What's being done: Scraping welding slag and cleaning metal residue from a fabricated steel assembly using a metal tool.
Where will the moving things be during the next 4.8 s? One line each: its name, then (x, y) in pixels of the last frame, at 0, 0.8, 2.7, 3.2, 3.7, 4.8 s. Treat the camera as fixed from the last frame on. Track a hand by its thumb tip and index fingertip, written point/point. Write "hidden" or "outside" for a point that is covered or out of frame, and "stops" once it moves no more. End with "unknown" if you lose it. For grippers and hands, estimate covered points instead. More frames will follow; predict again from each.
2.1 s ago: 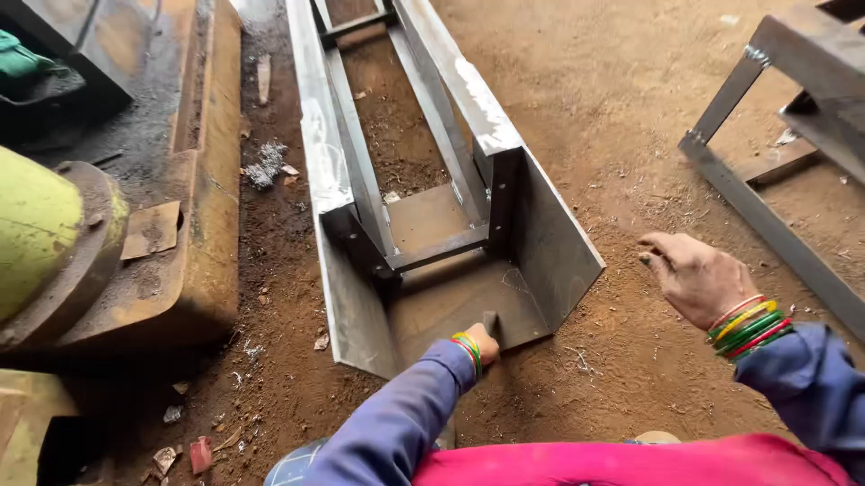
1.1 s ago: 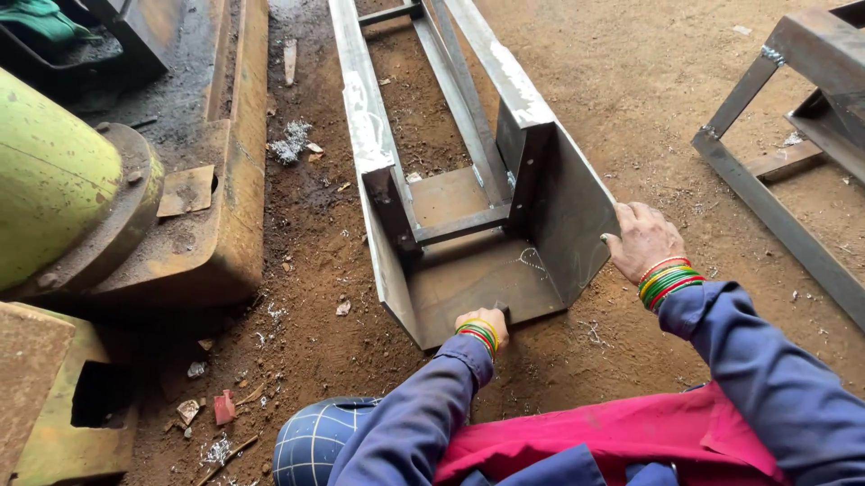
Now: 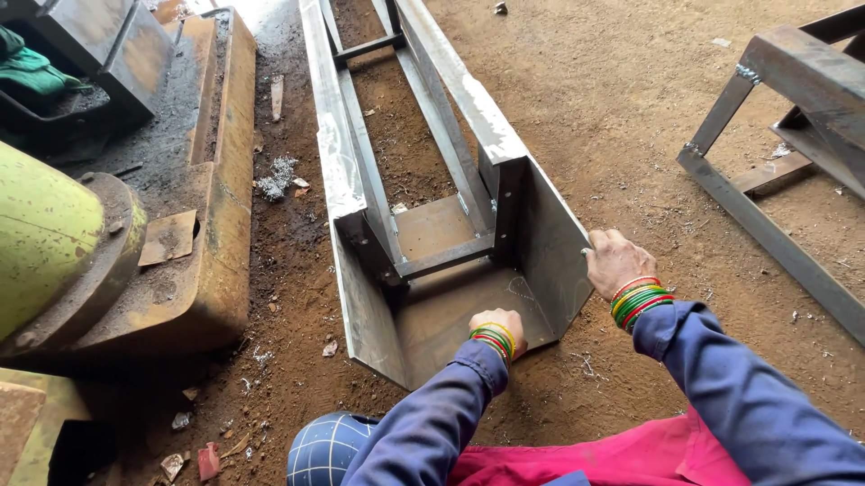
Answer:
steel chisel: hidden hidden (502, 351) (497, 361) (530, 326) (506, 293)
left hand: (511, 343)/(507, 336) (511, 353)/(499, 344) (507, 381)/(505, 365) (513, 386)/(490, 364) (539, 356)/(523, 331) (521, 319)/(498, 297)
right hand: (586, 250)/(594, 240) (576, 249)/(574, 237) (612, 263)/(616, 250) (549, 213)/(567, 182) (549, 245)/(548, 186) (566, 255)/(569, 215)

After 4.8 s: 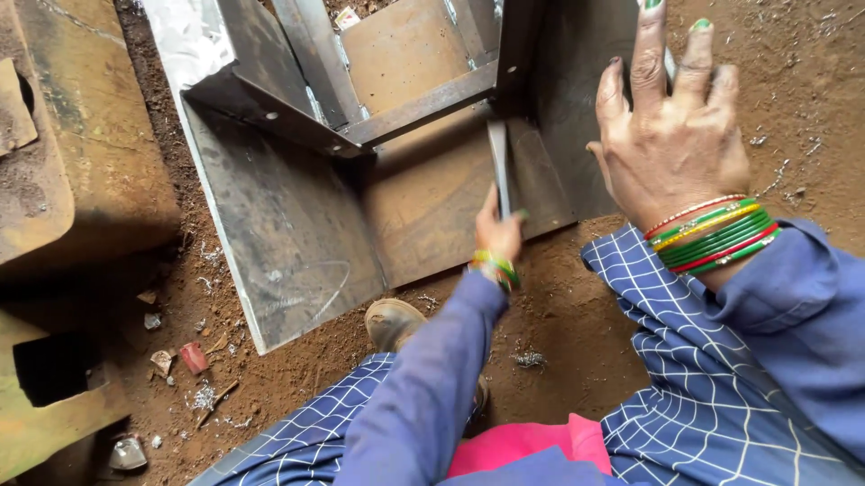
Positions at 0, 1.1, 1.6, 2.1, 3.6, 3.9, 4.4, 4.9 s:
steel chisel: (501, 175) (487, 207) (461, 231) (436, 214) (433, 193) (436, 240) (402, 212) (401, 212)
left hand: (522, 217)/(491, 179) (511, 248)/(475, 215) (495, 264)/(460, 243) (467, 240)/(434, 227) (457, 222)/(425, 198) (474, 267)/(442, 253) (426, 223)/(400, 215) (417, 218)/(401, 210)
right hand: (597, 148)/(612, 63) (600, 148)/(620, 71) (606, 140)/(637, 73) (604, 145)/(631, 83) (606, 146)/(639, 87) (627, 144)/(653, 80) stops

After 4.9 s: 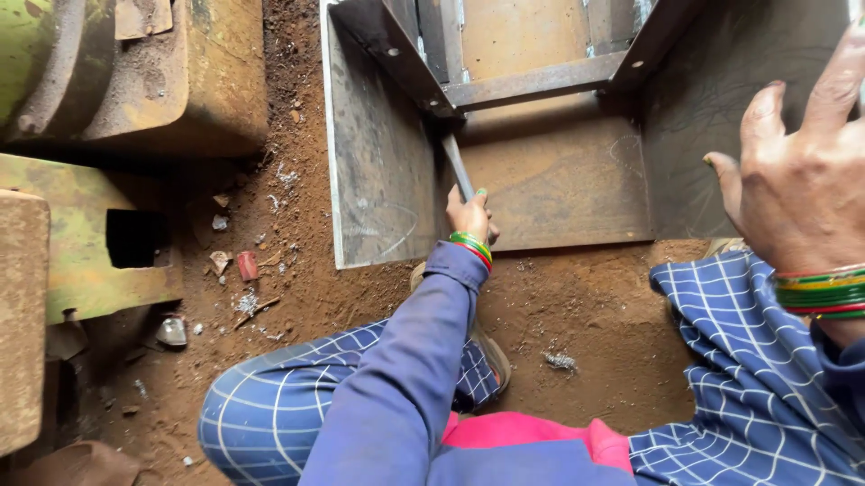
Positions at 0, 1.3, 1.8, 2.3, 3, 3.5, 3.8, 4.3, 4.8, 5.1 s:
steel chisel: (462, 178) (473, 222) (481, 230) (465, 280) (464, 337) (453, 305) (418, 356) (448, 310) (463, 350) (466, 314)
left hand: (478, 188)/(463, 177) (492, 241)/(485, 234) (493, 223)/(492, 230) (480, 292)/(485, 287) (472, 324)/(477, 338) (459, 277)/(464, 295) (433, 350)/(436, 362) (461, 387)/(454, 343) (201, 175)/(196, 154) (193, 156)/(184, 130)

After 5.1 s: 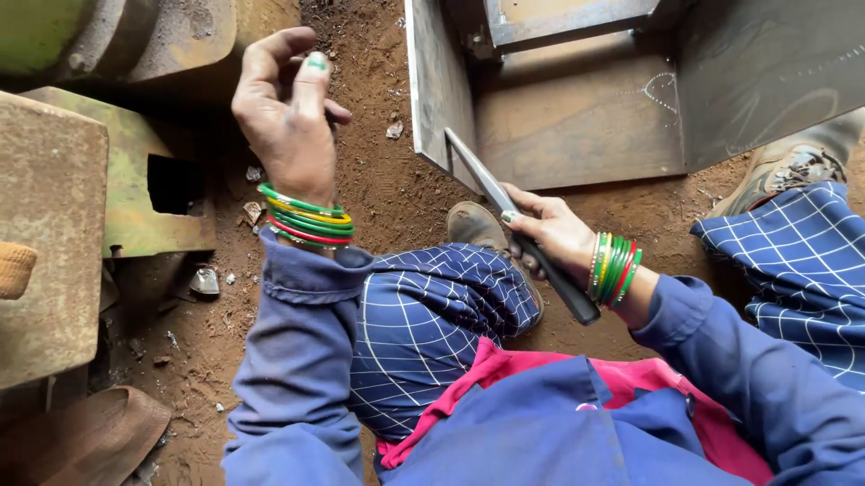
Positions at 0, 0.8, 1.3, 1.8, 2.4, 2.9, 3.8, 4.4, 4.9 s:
steel chisel: (519, 227) (504, 221) (495, 198) (455, 100) (440, 45) (481, 99) (491, 104) (498, 110) (490, 101)
left hand: (315, 57)/(309, 34) (352, 48)/(352, 28) (361, 57)/(365, 41) (360, 60)/(368, 46) (364, 75)/(375, 66) (377, 81)/(388, 76) (404, 89)/(415, 85) (412, 57)/(422, 51) (411, 61)/(421, 58)
right hand: (508, 228)/(492, 189) (502, 240)/(490, 187) (490, 212)/(482, 158) (452, 115)/(458, 60) (449, 70)/(459, 19) (477, 95)/(479, 70) (486, 105)/(489, 79) (493, 124)/(489, 90) (489, 112)/(489, 78)

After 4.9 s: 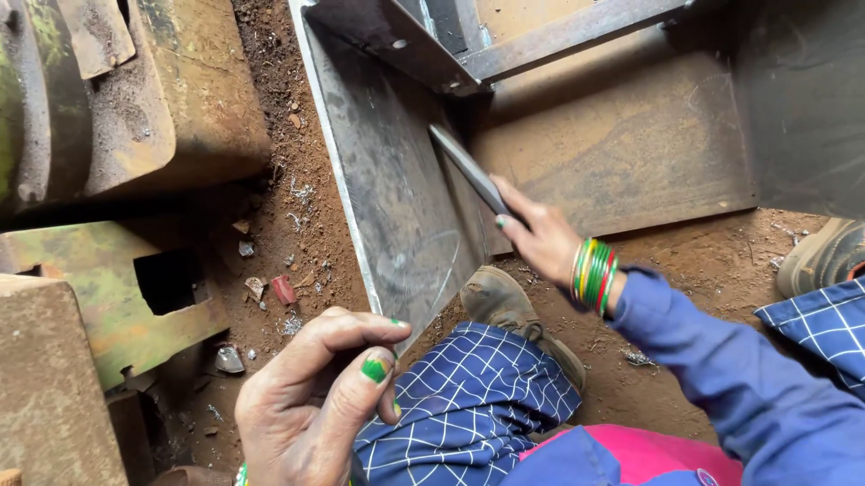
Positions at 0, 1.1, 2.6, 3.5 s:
steel chisel: (503, 209) (524, 256) (543, 174) (580, 237)
left hand: (380, 359)/(395, 331) (392, 373)/(402, 349) (366, 388)/(379, 366) (169, 376)/(181, 354)
right hand: (505, 226)/(496, 178) (516, 255)/(509, 206) (561, 212)/(540, 162) (606, 263)/(582, 226)

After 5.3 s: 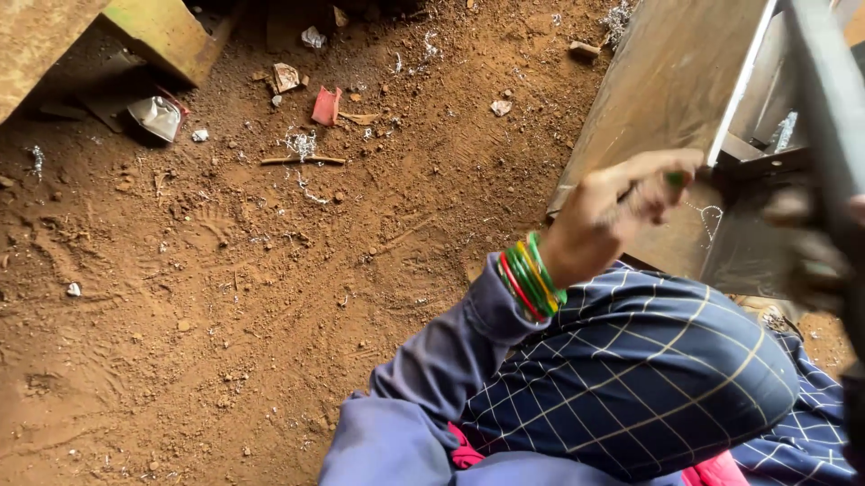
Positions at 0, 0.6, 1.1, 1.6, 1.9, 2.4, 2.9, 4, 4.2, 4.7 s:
steel chisel: (831, 121) (575, 177) (584, 155) (568, 159) (595, 97) (616, 82) (562, 176) (591, 101) (561, 162) (521, 246)
left hand: (659, 178)/(686, 159) (575, 195)/(558, 163) (579, 161)/(583, 155) (563, 165)/(569, 163) (594, 103)/(596, 108) (612, 92)/(615, 88) (562, 180)/(565, 174) (585, 111)/(587, 115) (556, 170)/(560, 170) (517, 256)/(519, 243)
right hand: (796, 203)/(776, 155) (713, 104)/(760, 41) (725, 83)/(724, 31) (732, 73)/(739, 34) (725, 67)/(729, 36) (733, 68)/(736, 41) (738, 74)/(740, 43) (712, 74)/(708, 43) (723, 76)/(717, 44) (709, 77)/(702, 42)

